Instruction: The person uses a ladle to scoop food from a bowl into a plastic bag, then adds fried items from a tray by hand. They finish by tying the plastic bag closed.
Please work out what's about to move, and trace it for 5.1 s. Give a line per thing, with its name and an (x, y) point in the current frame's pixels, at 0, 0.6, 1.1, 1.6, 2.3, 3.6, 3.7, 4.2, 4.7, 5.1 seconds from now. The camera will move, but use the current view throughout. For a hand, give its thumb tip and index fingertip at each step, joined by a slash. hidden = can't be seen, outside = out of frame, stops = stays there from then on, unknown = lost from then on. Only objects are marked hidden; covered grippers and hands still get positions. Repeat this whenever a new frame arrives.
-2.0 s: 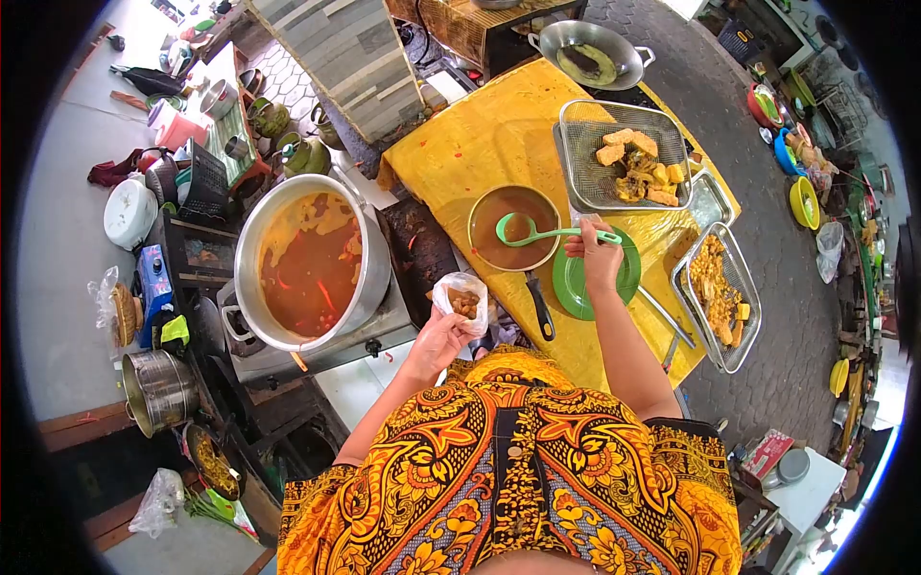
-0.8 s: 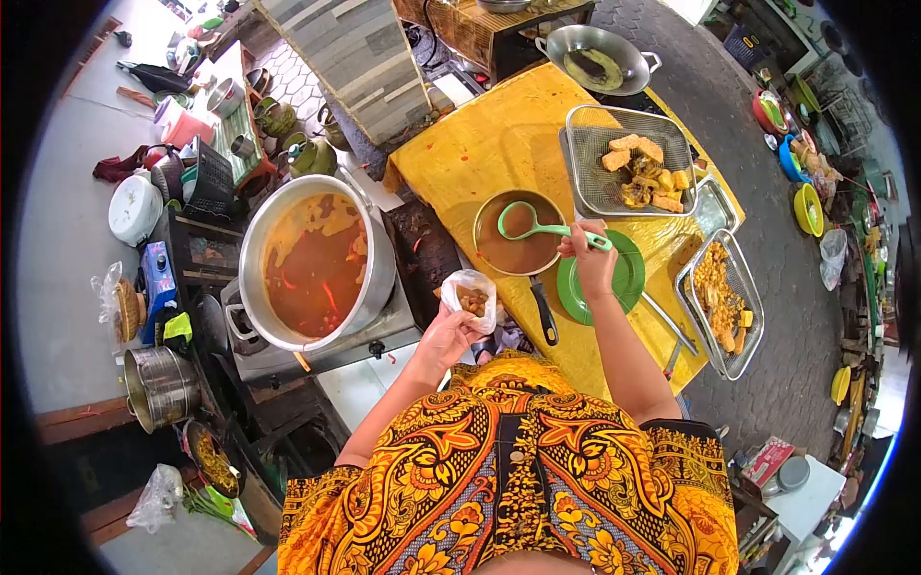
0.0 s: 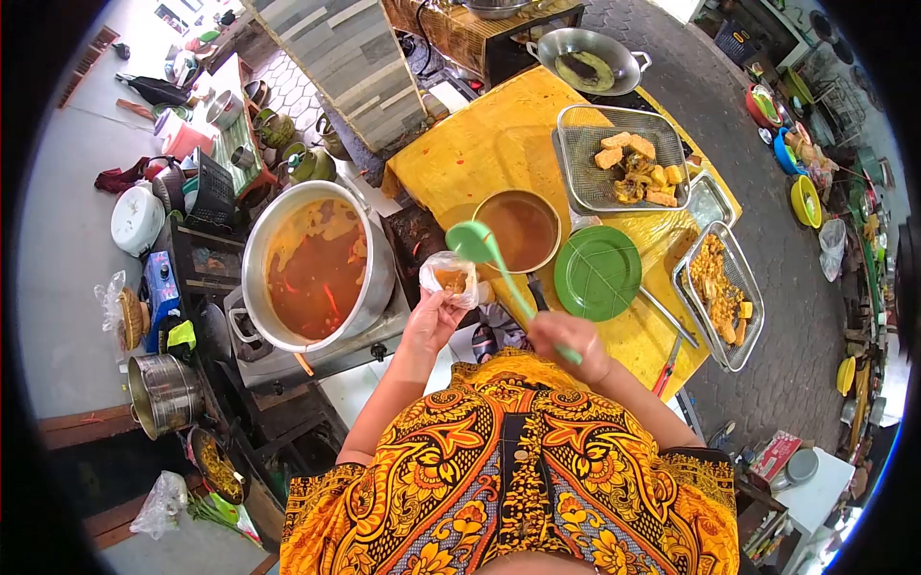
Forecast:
green plastic ladle: (495, 256) (541, 225) (541, 224) (542, 227) (544, 230) (534, 244) (527, 250) (496, 297) (550, 238) (547, 237)
small clear plastic bag of food: (449, 280) (461, 299) (473, 309) (473, 306) (473, 305) (471, 300) (469, 300) (464, 294) (455, 295) (460, 305)
left hand: (451, 295)/(444, 272) (464, 315)/(453, 285) (474, 326)/(466, 298) (473, 321)/(468, 298) (474, 319)/(467, 294) (471, 314)/(462, 289) (471, 311)/(460, 287) (460, 302)/(458, 288) (455, 310)/(445, 285) (459, 323)/(450, 298)
right hand: (536, 351)/(527, 334) (550, 272)/(549, 259) (551, 261)/(553, 251) (558, 256)/(560, 245) (564, 254)/(565, 246) (579, 257)/(574, 253) (579, 265)/(573, 259) (527, 375)/(520, 363) (572, 274)/(574, 263) (559, 264)/(563, 254)

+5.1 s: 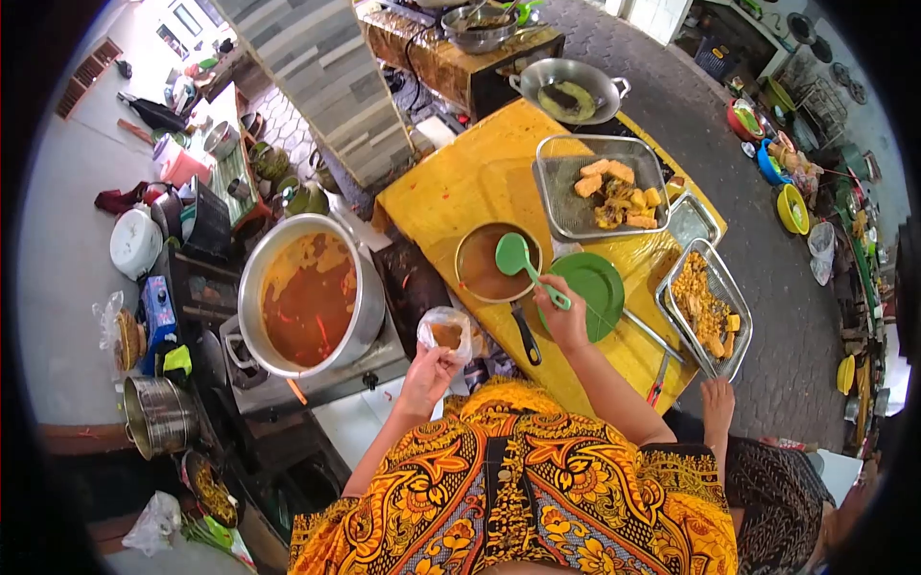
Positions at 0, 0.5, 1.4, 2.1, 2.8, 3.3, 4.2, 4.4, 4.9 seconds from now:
green plastic ladle: (527, 266) (525, 265) (520, 264) (515, 259) (510, 255) (509, 254) (508, 256) stops
right hand: (539, 291)/(542, 282) (536, 291)/(539, 280) (534, 280)/(538, 271) (524, 260)/(530, 256) (519, 249)/(524, 248) (519, 247)/(525, 246) (519, 251)/(524, 250) (519, 257)/(524, 255) (523, 271)/(528, 266)

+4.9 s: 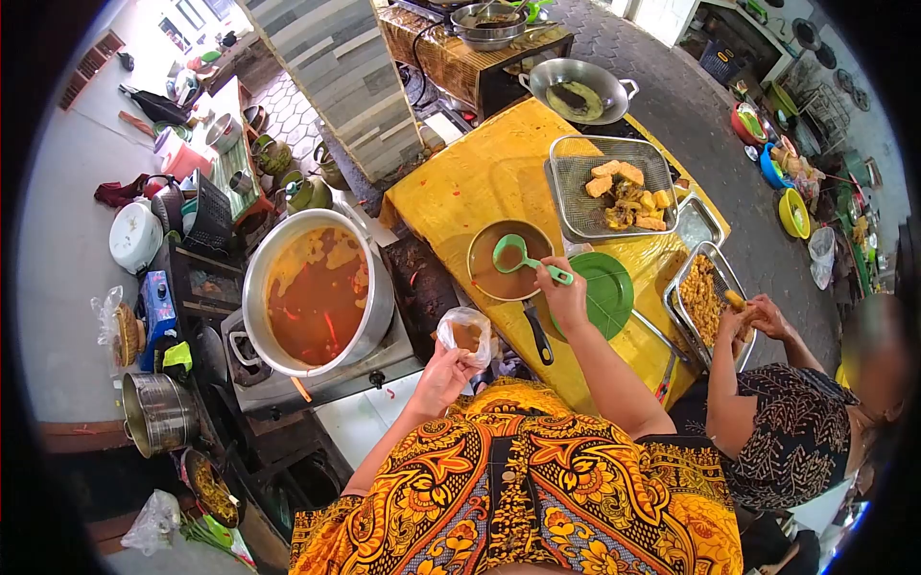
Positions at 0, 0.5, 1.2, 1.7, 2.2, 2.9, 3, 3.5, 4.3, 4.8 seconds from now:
green plastic ladle: (524, 260) (528, 260) (528, 260) (527, 259) (526, 259) (499, 279) (492, 291) (489, 286) (545, 263) (545, 259)
small clear plastic bag of food: (465, 336) (470, 334) (471, 331) (472, 330) (469, 329) (454, 316) (449, 314) (442, 303) (459, 333) (465, 338)
left hand: (462, 350)/(457, 326) (469, 351)/(461, 325) (472, 349)/(460, 322) (472, 344)/(462, 318) (470, 343)/(459, 316) (454, 327)/(444, 304) (446, 322)/(440, 303) (430, 314)/(429, 299) (457, 351)/(453, 329) (466, 357)/(456, 330)
right hand: (540, 270)/(544, 265) (542, 270)/(544, 266) (541, 268)/(544, 266) (539, 264)/(542, 263) (537, 266)/(540, 264) (545, 290)/(541, 284) (528, 314)/(529, 301) (535, 372)/(528, 355) (555, 282)/(557, 275) (555, 277)/(559, 270)

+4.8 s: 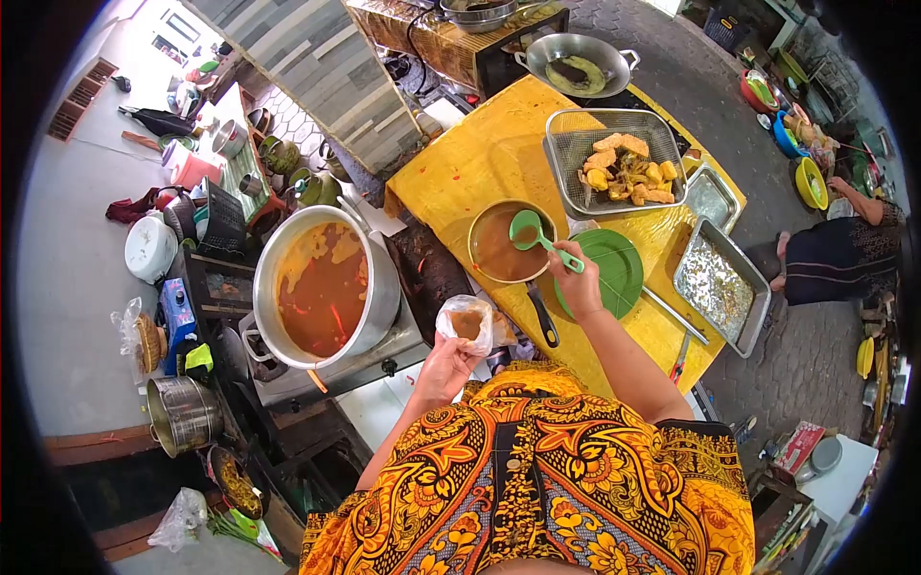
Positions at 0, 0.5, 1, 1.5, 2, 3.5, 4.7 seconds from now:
green plastic ladle: (541, 239) (540, 239) (536, 237) (540, 236) (534, 233) (527, 251) (519, 243)
small clear plastic bag of food: (465, 323) (468, 325) (472, 330) (472, 328) (473, 326) (436, 294) (648, 398)
left hand: (465, 343)/(457, 316) (470, 345)/(463, 320) (472, 347)/(467, 324) (472, 347)/(466, 322) (472, 343)/(469, 322) (430, 317)/(420, 282) (652, 393)/(664, 385)
right hand: (552, 257)/(557, 250) (546, 233)/(554, 234) (541, 211)/(549, 218) (551, 211)/(558, 220) (540, 218)/(547, 225) (560, 273)/(560, 263) (669, 403)/(670, 397)

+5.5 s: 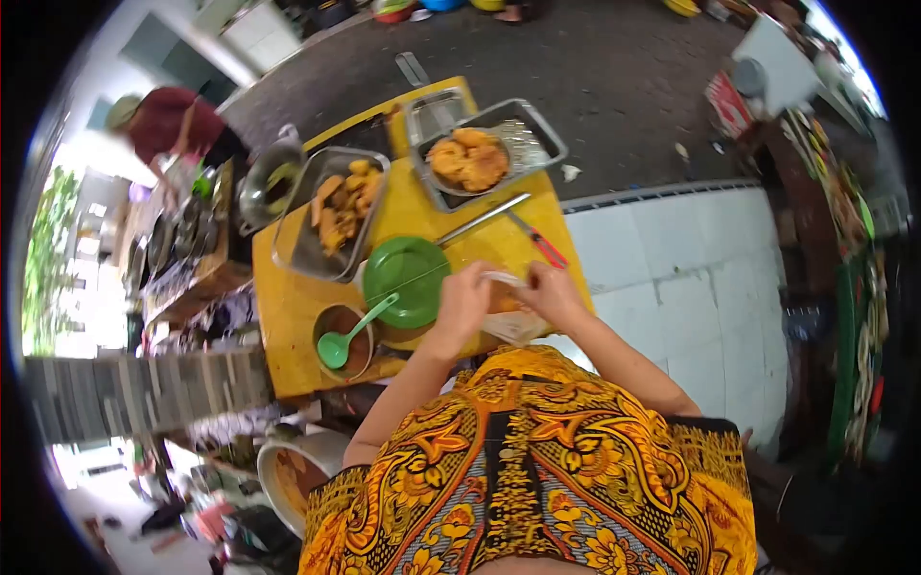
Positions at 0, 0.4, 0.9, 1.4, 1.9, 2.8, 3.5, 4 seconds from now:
small clear plastic bag of food: (507, 306) (503, 308) (495, 298) (497, 313) (503, 316) (520, 303) (507, 298) (488, 291)
left hand: (489, 279)/(494, 271) (474, 308)/(474, 293) (460, 291)/(471, 276) (470, 328)/(472, 298) (455, 329)/(465, 308) (474, 291)/(479, 280) (488, 312)/(479, 305) (470, 265)/(471, 269)
right hand: (521, 290)/(531, 288) (528, 270)/(532, 277) (535, 264)/(536, 258) (533, 285)/(543, 282) (544, 288)/(550, 282) (545, 298)/(549, 290) (547, 260)/(540, 260) (491, 267)/(494, 264)

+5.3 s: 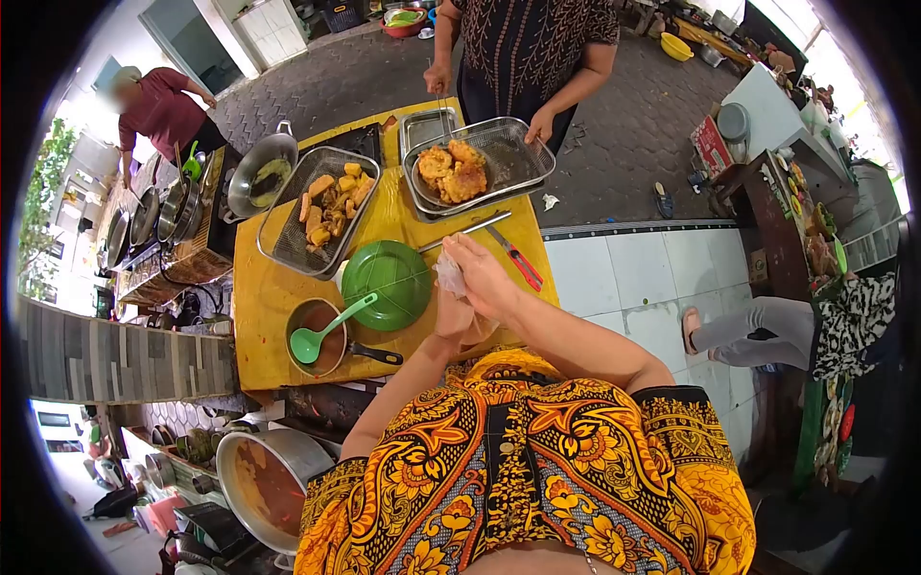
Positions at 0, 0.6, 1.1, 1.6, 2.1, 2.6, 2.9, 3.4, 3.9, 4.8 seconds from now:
small clear plastic bag of food: (456, 283) (467, 298) (483, 268) (486, 305) (520, 297) (502, 297) (490, 297) (498, 312) (487, 295) (479, 299)
left hand: (487, 288)/(478, 261) (490, 302)/(488, 284) (485, 289)/(480, 285) (510, 313)/(500, 294) (516, 302)/(514, 286) (502, 316)/(506, 292) (469, 311)/(486, 330) (494, 314)/(498, 319) (484, 305)/(485, 312) (485, 304)/(483, 299)
right hand: (448, 241)/(445, 247) (468, 268)/(466, 275) (479, 317)/(455, 297) (484, 308)/(487, 314) (474, 297)/(482, 295) (486, 318)/(487, 321) (483, 319)/(479, 326) (504, 361)/(500, 358) (487, 325)/(484, 329) (479, 352)/(469, 341)

